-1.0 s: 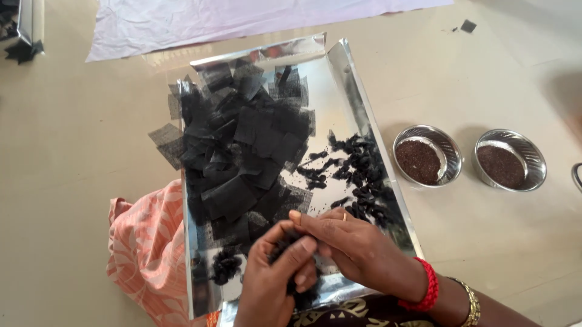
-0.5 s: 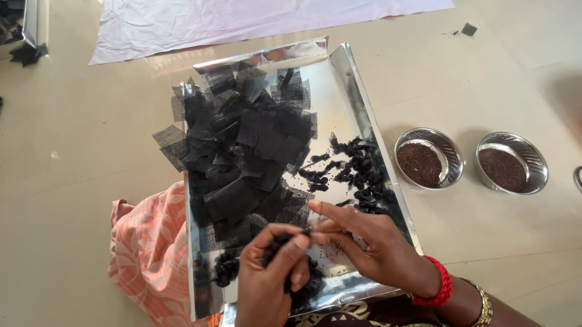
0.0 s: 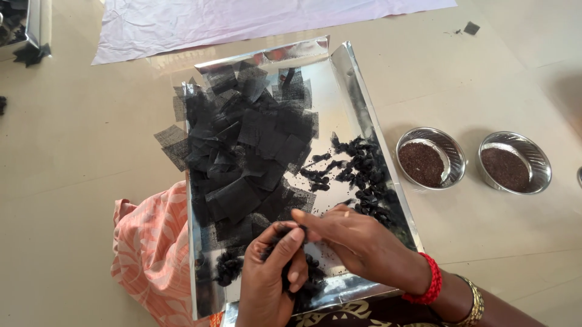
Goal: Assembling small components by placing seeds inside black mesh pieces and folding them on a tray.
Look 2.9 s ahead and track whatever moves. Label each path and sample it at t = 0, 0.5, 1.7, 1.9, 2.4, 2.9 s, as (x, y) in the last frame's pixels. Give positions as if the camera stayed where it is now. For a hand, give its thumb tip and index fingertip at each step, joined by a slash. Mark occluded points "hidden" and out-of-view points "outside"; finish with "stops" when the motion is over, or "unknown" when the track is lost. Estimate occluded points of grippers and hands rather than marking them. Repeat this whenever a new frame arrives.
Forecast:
bunch of folded black mesh seed bundles: (280, 247) (269, 247) (281, 250) (279, 260) (234, 265) (252, 268)
left hand: (297, 232)/(300, 234) (282, 234)/(289, 233) (295, 241)/(301, 237) (302, 250)/(306, 246) (264, 254)/(259, 248) (270, 266)/(266, 256)
right hand: (321, 242)/(298, 209) (434, 190)/(420, 199) (329, 273)/(305, 253) (360, 228)/(337, 226) (472, 235)/(470, 229) (481, 250)/(454, 242)

